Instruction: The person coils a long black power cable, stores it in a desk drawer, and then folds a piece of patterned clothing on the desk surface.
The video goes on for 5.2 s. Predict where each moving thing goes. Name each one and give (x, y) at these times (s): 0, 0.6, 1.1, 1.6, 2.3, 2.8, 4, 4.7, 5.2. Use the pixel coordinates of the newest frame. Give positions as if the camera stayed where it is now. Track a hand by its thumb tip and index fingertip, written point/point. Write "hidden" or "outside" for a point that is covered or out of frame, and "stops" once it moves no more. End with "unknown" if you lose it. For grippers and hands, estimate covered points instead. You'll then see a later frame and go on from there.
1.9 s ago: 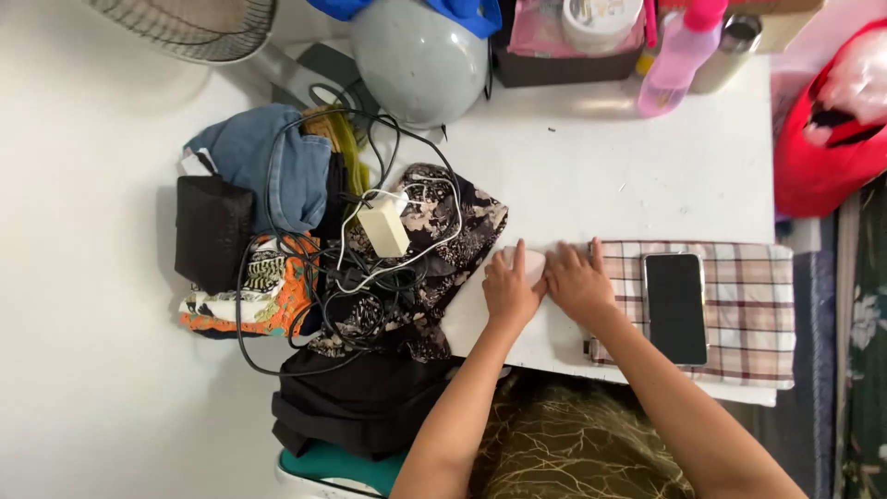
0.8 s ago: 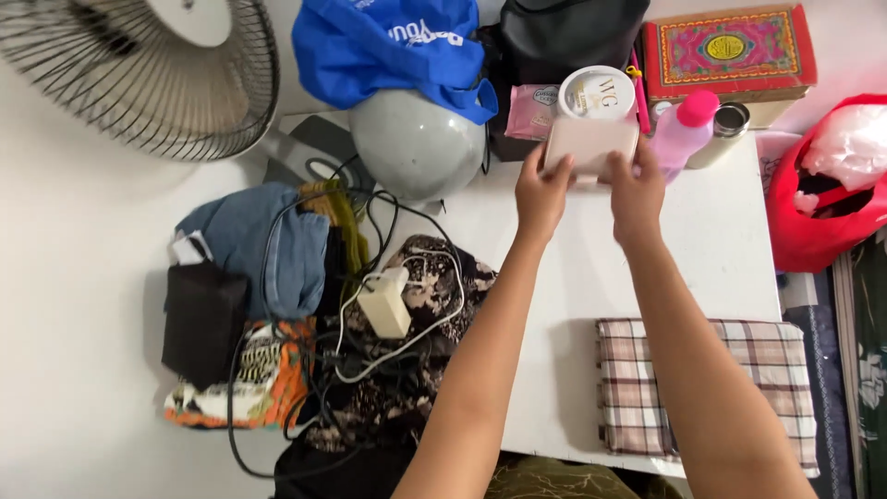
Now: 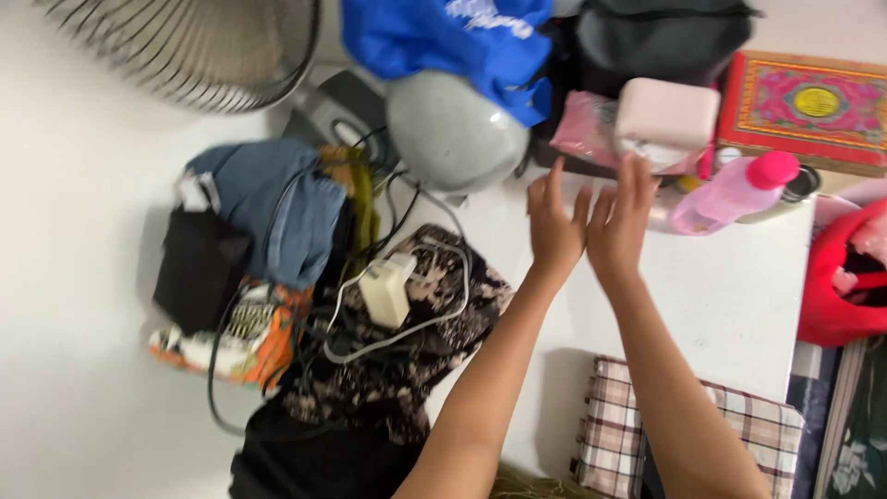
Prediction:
white charger with white cable: (399, 265) (399, 265) (409, 264) (403, 287) (413, 296) (451, 260) (402, 337) (499, 321) (393, 372)
cream extension socket with long black cable: (384, 295) (384, 295) (395, 287) (374, 322) (379, 348) (391, 374) (373, 376) (395, 362) (405, 349)
left hand: (586, 188)/(559, 159) (420, 352)/(406, 328) (358, 389)/(348, 368) (381, 344)/(354, 307) (400, 342)/(379, 315) (411, 361)/(392, 335) (449, 323)/(475, 306) (373, 347)/(374, 340) (358, 353)/(369, 345)
right hand: (609, 190)/(627, 154) (432, 343)/(422, 315) (387, 288)/(421, 246) (395, 331)/(394, 321) (381, 304)/(407, 299) (430, 258)/(449, 259) (415, 340)/(424, 324) (511, 290)/(510, 280) (375, 371)/(392, 328)

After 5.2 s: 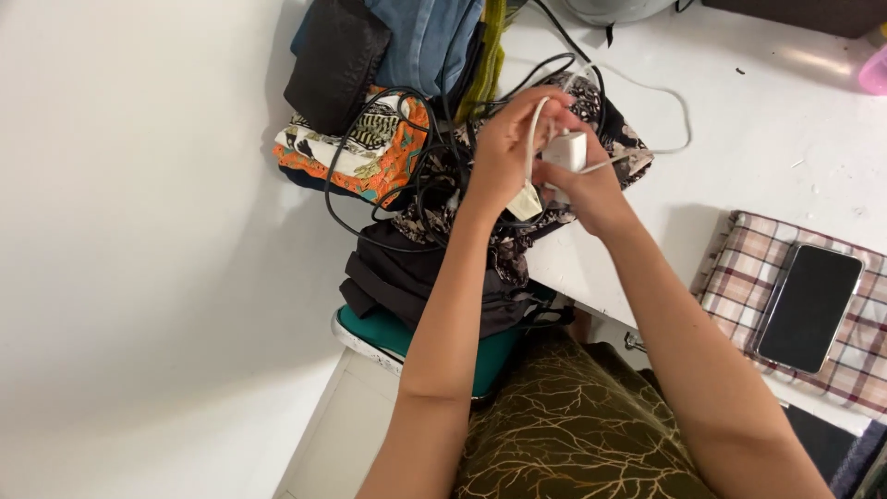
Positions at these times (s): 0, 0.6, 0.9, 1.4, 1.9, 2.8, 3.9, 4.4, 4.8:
white charger with white cable: (564, 151) (662, 220) (733, 212) (757, 209) (789, 211) (804, 178) (781, 193) (799, 159) (804, 151)
left hand: (550, 105)/(566, 95) (641, 209)/(648, 214) (726, 171)/(735, 178) (674, 153)/(683, 145) (772, 150)/(808, 112) (768, 217)/(773, 196) (807, 144)/(780, 139) (770, 158)/(770, 169) (759, 212)/(751, 214)
right hand: (528, 166)/(550, 127) (635, 217)/(643, 208) (695, 215)/(714, 192) (716, 217)/(744, 195) (747, 237)/(784, 187) (814, 170)/(813, 157) (781, 188)/(777, 161) (818, 156)/(813, 131) (818, 150)/(829, 137)

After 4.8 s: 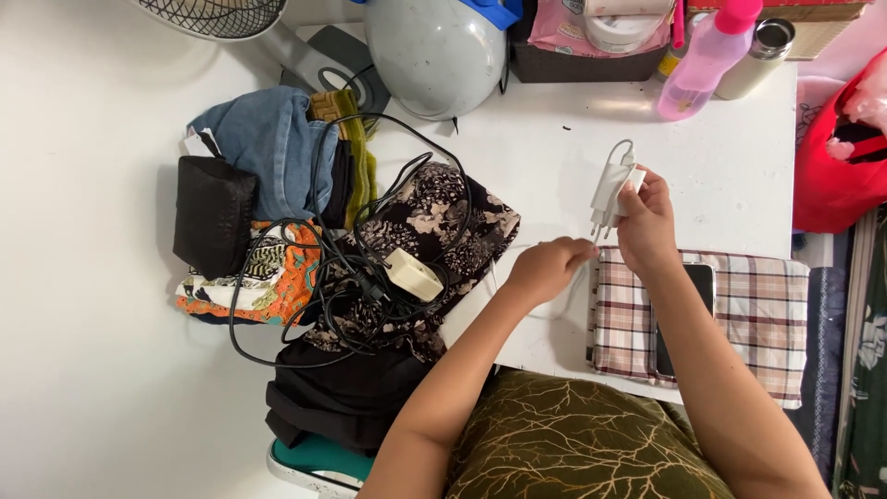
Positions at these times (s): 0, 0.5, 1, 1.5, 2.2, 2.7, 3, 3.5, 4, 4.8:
white charger with white cable: (614, 190) (590, 238) (616, 204) (613, 219) (610, 214) (603, 228) (598, 219) (596, 200) (584, 174) (555, 97)
left hand: (593, 253)/(594, 251) (594, 195)/(575, 190) (590, 232)/(597, 238) (596, 252)/(588, 260) (591, 234)/(594, 230) (590, 249)/(591, 250) (595, 229)/(582, 202) (594, 199)/(584, 195) (579, 167)/(576, 171) (552, 88)/(544, 81)
right hand: (627, 184)/(633, 171) (596, 240)/(588, 216) (625, 203)/(629, 185) (620, 220)/(627, 197) (620, 211)/(623, 195) (615, 234)/(619, 206) (604, 221)/(607, 202) (592, 208)/(612, 185) (582, 176)/(601, 155) (558, 99)/(572, 83)

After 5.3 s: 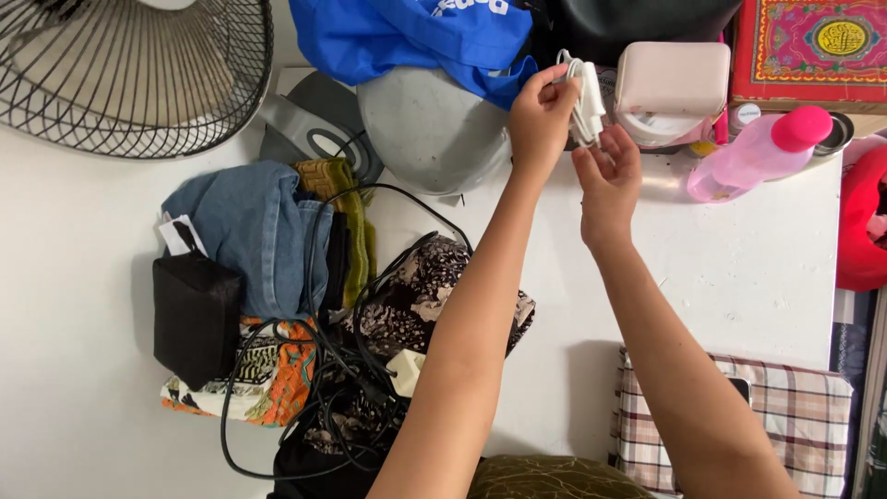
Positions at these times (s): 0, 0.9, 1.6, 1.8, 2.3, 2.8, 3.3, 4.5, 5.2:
cream extension socket with long black cable: (405, 371) (405, 371) (434, 372) (423, 369) (452, 420) (545, 464) (576, 447) (545, 429) (542, 444)
left hand: (573, 83)/(567, 69) (568, 180)/(558, 159) (408, 357)/(407, 342) (398, 384)/(401, 363) (386, 424)/(415, 405) outside/(493, 460) outside (478, 375)/(493, 396) (506, 401)/(533, 383)
right hand: (581, 151)/(611, 129) (585, 191)/(585, 190) (404, 410)/(394, 346) (412, 401)/(412, 358) (434, 451)/(455, 403) (529, 489)/(576, 466) (571, 450)/(623, 438) (546, 421)/(545, 393) (552, 408)/(543, 388)

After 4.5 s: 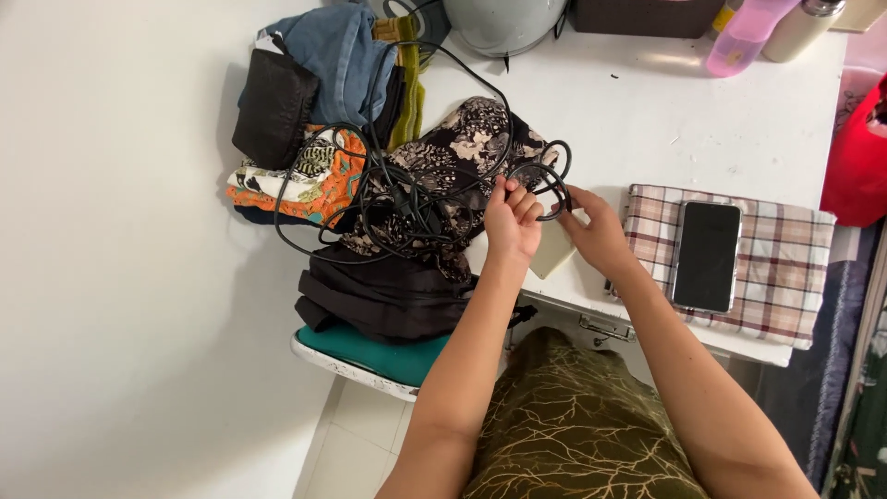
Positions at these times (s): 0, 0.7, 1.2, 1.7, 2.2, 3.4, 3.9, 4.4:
cream extension socket with long black cable: (550, 241) (542, 251) (588, 208) (582, 210) (595, 205) (555, 215) (528, 230) (521, 214)
left hand: (500, 174)/(511, 186) (522, 185)/(547, 176) (481, 121)/(488, 151) (538, 171)/(554, 152) (565, 147)/(564, 172) (548, 141)/(543, 165) (504, 165)/(503, 186) (484, 186)/(465, 161)
right hand: (554, 212)/(556, 189) (561, 201)/(555, 191) (602, 197)/(597, 185) (598, 151)/(583, 162) (616, 145)/(600, 152) (531, 197)/(522, 171) (511, 192)/(513, 163) (493, 179)/(485, 178)

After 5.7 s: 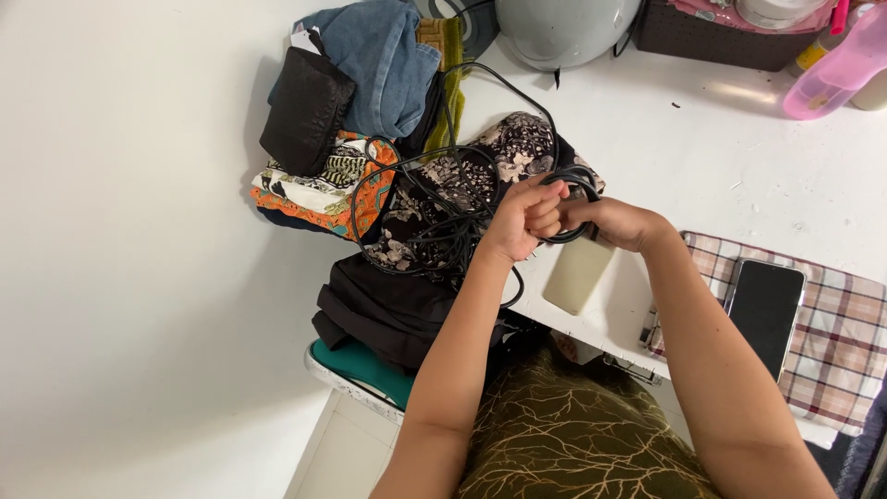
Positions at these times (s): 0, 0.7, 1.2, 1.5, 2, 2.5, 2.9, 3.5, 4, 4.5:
cream extension socket with long black cable: (577, 270) (559, 271) (575, 271) (575, 272) (577, 271) (558, 252) (559, 253) (558, 258) (550, 259) (560, 258)
left hand: (559, 185)/(568, 192) (548, 190)/(560, 194) (540, 212)/(546, 213) (541, 211)/(536, 193) (520, 204)/(523, 157) (519, 197)/(514, 187) (521, 196)/(522, 196) (532, 199)/(542, 213) (522, 199)/(520, 183) (553, 193)/(546, 158)
right hand: (563, 222)/(554, 222) (564, 220)/(558, 199) (546, 207)/(544, 179) (555, 197)/(556, 201) (554, 200)/(554, 208) (538, 198)/(543, 201) (543, 195)/(557, 199) (533, 196)/(551, 189) (556, 193)/(559, 183) (567, 172)/(568, 167)

